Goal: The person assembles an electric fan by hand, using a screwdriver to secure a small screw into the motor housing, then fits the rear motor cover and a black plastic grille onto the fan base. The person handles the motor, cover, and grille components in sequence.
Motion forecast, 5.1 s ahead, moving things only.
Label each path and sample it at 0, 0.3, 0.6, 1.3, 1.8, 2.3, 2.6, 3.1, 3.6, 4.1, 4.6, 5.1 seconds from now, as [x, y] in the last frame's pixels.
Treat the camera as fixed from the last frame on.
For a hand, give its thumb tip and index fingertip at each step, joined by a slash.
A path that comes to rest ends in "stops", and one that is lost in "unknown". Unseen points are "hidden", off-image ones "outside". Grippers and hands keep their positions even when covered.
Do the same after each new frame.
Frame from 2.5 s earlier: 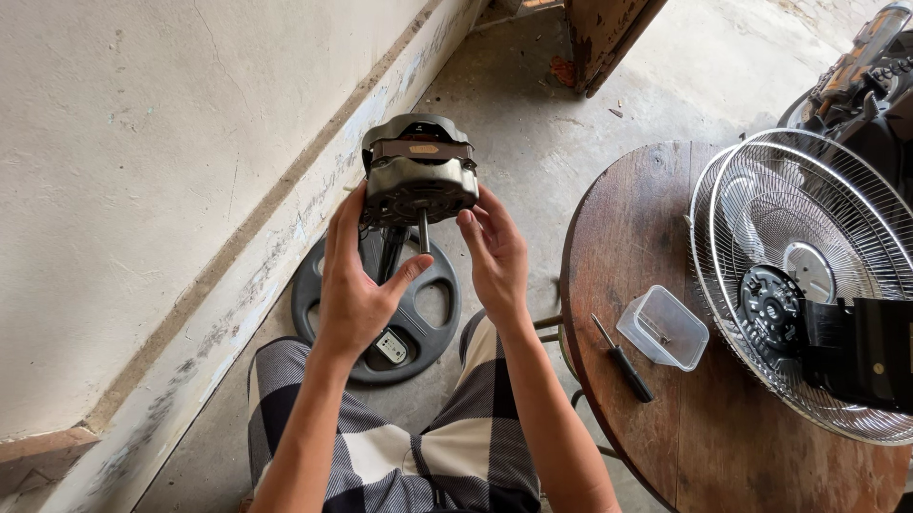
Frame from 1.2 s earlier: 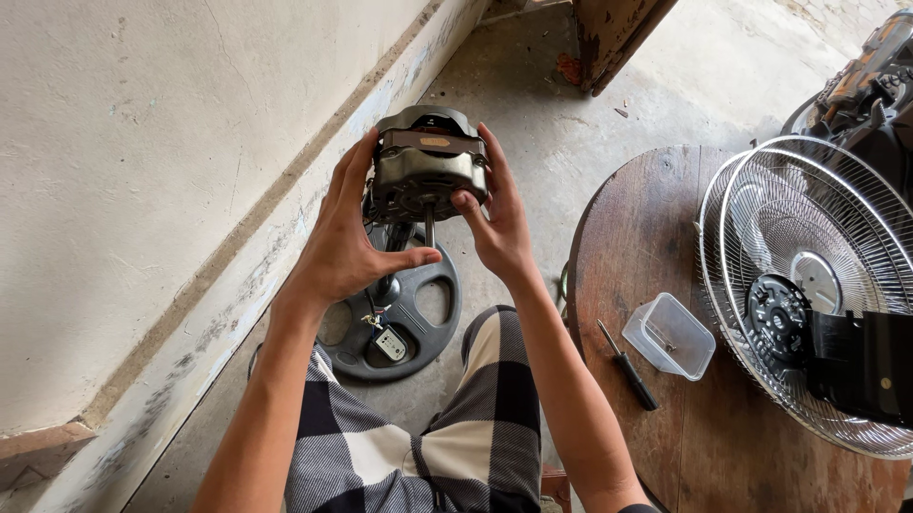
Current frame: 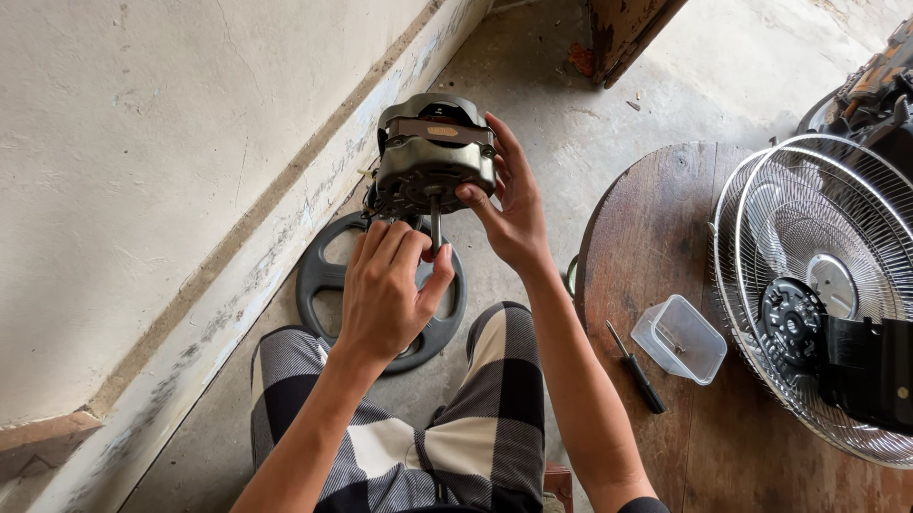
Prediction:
metal fan motor: [437, 157] [436, 161] [438, 161] [446, 156] [451, 163] [443, 159] [444, 174] stops
left hand: [447, 253]/[426, 260] [452, 260]/[426, 255] [452, 263]/[428, 258] [386, 113]/[405, 108] [398, 117]/[420, 118] [385, 125]/[403, 100] [400, 215]/[386, 144] [456, 308]/[432, 244] [578, 343]/[572, 287] [724, 404]/[743, 352] [812, 415]/[834, 366] [857, 382]/[882, 331]
right hand: [454, 193]/[492, 119] [455, 201]/[494, 124] [459, 204]/[498, 128] [537, 135]/[477, 118] [528, 132]/[480, 133] [518, 140]/[475, 116] [514, 192]/[517, 143] [515, 274]/[503, 217] [656, 336]/[673, 289] [780, 414]/[814, 383] [837, 435]/[878, 420] [836, 419]/[905, 427]

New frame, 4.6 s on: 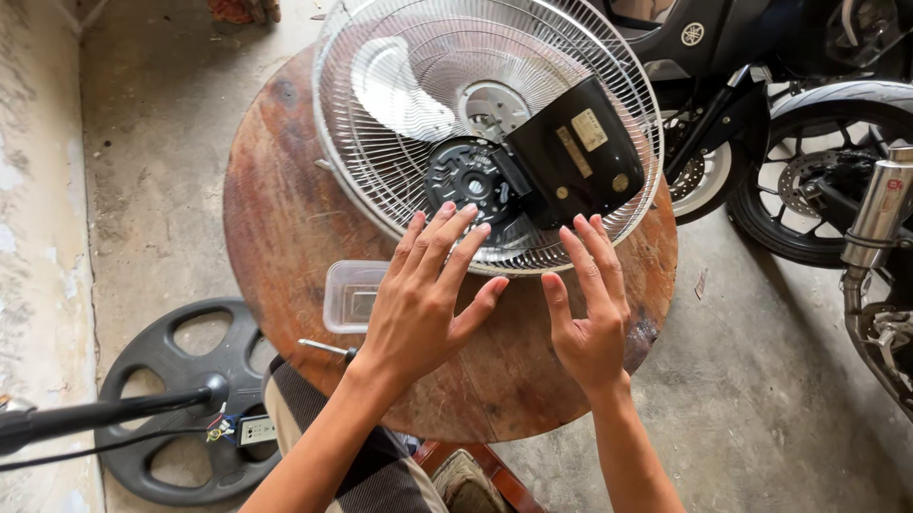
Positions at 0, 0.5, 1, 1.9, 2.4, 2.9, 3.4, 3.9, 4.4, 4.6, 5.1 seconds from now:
black plastic motor cover: [573, 152] [573, 152] [586, 139] [489, 163] [231, 257] [70, 382] [18, 397] [88, 281] outside outside outside
left hand: [499, 284]/[482, 225] [550, 195]/[531, 130] [541, 158]/[537, 106] [435, 248]/[429, 194] [248, 372]/[220, 344] [158, 463]/[146, 456] [121, 491]/[93, 479] outside outside outside outside
right hand: [546, 273]/[565, 230] [579, 228]/[631, 187] [574, 223]/[641, 181] [517, 260]/[592, 190] [342, 332]/[381, 235] [138, 467]/[226, 265] [86, 459]/[155, 255] [125, 342]/[187, 176] [61, 332]/[58, 155] [34, 343]/outside outside

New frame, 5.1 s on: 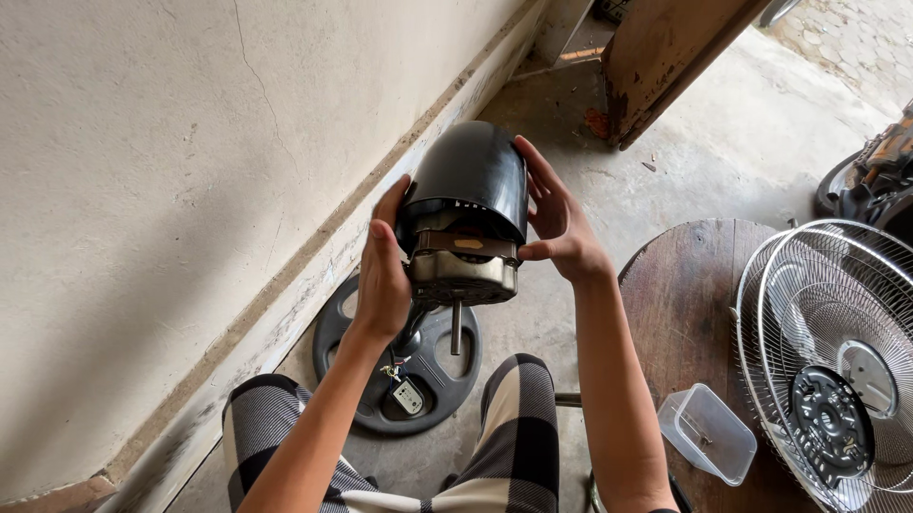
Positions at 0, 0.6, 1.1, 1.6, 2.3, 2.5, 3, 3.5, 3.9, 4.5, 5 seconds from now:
metal fan motor: [462, 262] [467, 260] [469, 267] [466, 273] [456, 274] [453, 273] [452, 281] [459, 279] [453, 287] stops
black plastic motor cover: [465, 182] [463, 184] [458, 186] [458, 189] [445, 191] [443, 187] [449, 195] [455, 198] [457, 208] [452, 211] [450, 212]
left hand: [377, 226]/[404, 179] [393, 241]/[403, 195] [430, 275]/[404, 227] [413, 309]/[395, 223] [396, 275]/[387, 218] [393, 273]/[381, 220] [402, 283]/[388, 230] [428, 319]/[394, 245] [428, 309]/[396, 257] [401, 316]/[394, 289] [409, 316]/[400, 297]
right hand: [520, 260]/[522, 141] [519, 261]/[512, 150] [529, 239]/[510, 168] [514, 264]/[513, 174] [507, 239]/[503, 171] [509, 239]/[502, 170] [501, 298]/[521, 180] [468, 302]/[517, 179] [469, 295]/[516, 180] [472, 296]/[513, 182] [493, 281]/[517, 189]

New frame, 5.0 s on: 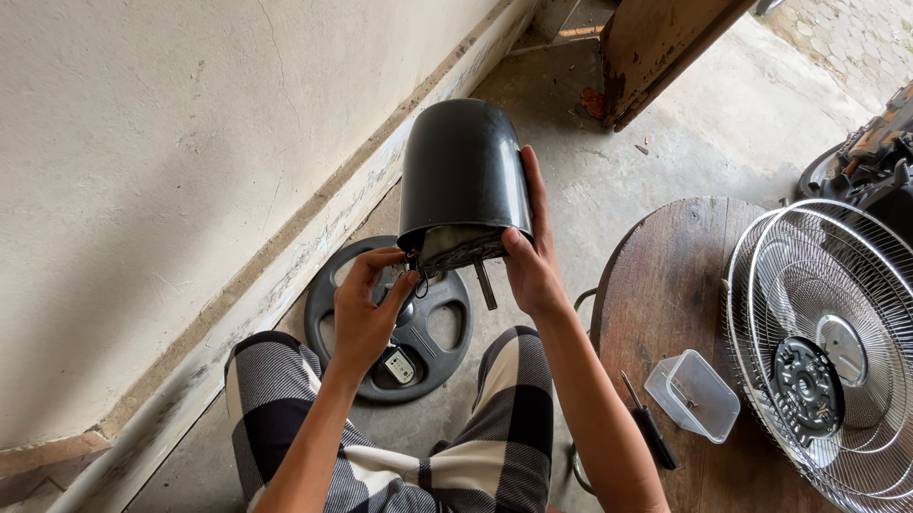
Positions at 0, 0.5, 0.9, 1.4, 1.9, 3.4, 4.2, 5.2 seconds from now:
left hand: [415, 276]/[406, 257] [396, 245]/[407, 231] [397, 235]/[404, 233] [402, 237]/[404, 216] [404, 240]/[409, 218] [417, 280]/[397, 246] [422, 281]/[396, 241] [420, 230]/[398, 194]
right hand: [506, 237]/[530, 153] [516, 236]/[533, 157] [526, 229]/[535, 160] [532, 226]/[534, 168] [531, 224]/[533, 164] [546, 225]/[532, 178] [547, 229]/[532, 181] [504, 230]/[527, 179]

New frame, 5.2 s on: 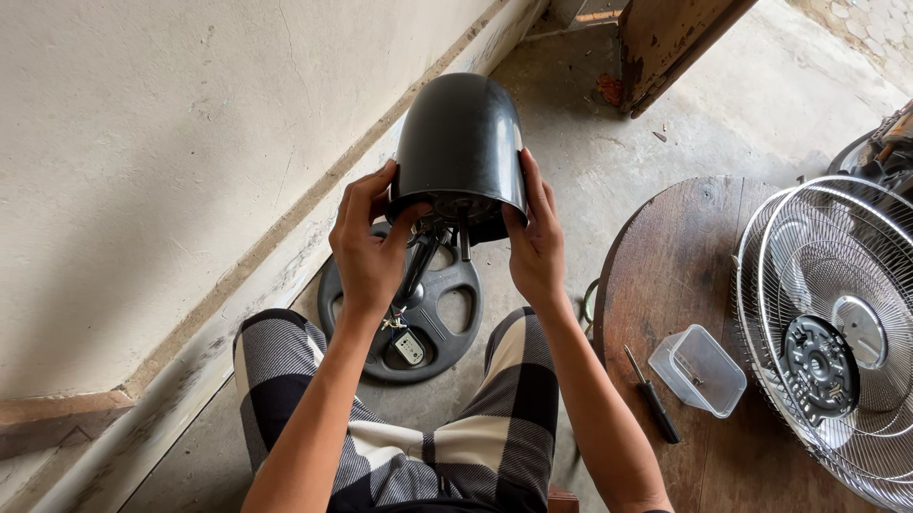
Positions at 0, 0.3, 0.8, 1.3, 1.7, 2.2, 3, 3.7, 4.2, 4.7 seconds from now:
metal fan motor: [456, 211] [454, 214] [460, 217] [456, 223] [461, 219] [456, 230] [457, 243] [459, 224] [455, 227] [445, 232]
black plastic motor cover: [458, 143] [453, 147] [468, 149] [461, 155] [461, 150] [460, 159] [461, 166] [463, 153] [459, 155] [458, 160]
left hand: [421, 206]/[398, 169] [417, 205]/[394, 180] [409, 213]/[401, 183] [413, 238]/[393, 199] [441, 234]/[386, 172] [414, 214]/[398, 179] [431, 229]/[403, 163] [464, 210]/[434, 117] [463, 210]/[397, 118] [461, 247]/[377, 237]
right hand: [505, 208]/[528, 156] [503, 208]/[522, 157] [502, 231]/[541, 182] [519, 224]/[539, 162] [512, 218]/[534, 164] [501, 224]/[527, 175] [504, 232]/[538, 177] [460, 224]/[505, 130] [458, 224]/[500, 131] [475, 232]/[502, 136]

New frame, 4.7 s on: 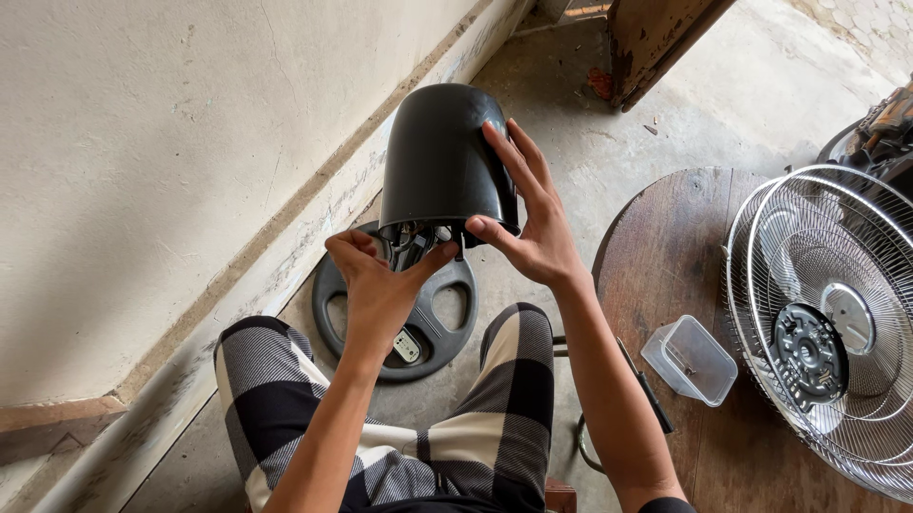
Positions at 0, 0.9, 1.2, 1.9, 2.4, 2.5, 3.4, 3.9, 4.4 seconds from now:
metal fan motor: [435, 229] [435, 220] [434, 219] [449, 212] [448, 215] [447, 218] [446, 218] [444, 220] [437, 216]
left hand: [451, 245]/[368, 236] [458, 252]/[468, 265] [438, 258]/[445, 281] [421, 200]/[403, 126] [425, 208]/[405, 132] [422, 217]/[385, 146] [411, 219]/[401, 238] [408, 221]/[399, 218] [402, 212]/[392, 211]
right hand: [464, 229]/[491, 132] [467, 209]/[483, 121] [476, 212]/[498, 123] [490, 199]/[517, 137] [490, 200]/[516, 140] [488, 203]/[520, 142] [481, 206]/[516, 157] [474, 219]/[513, 166] [472, 219]/[507, 168]

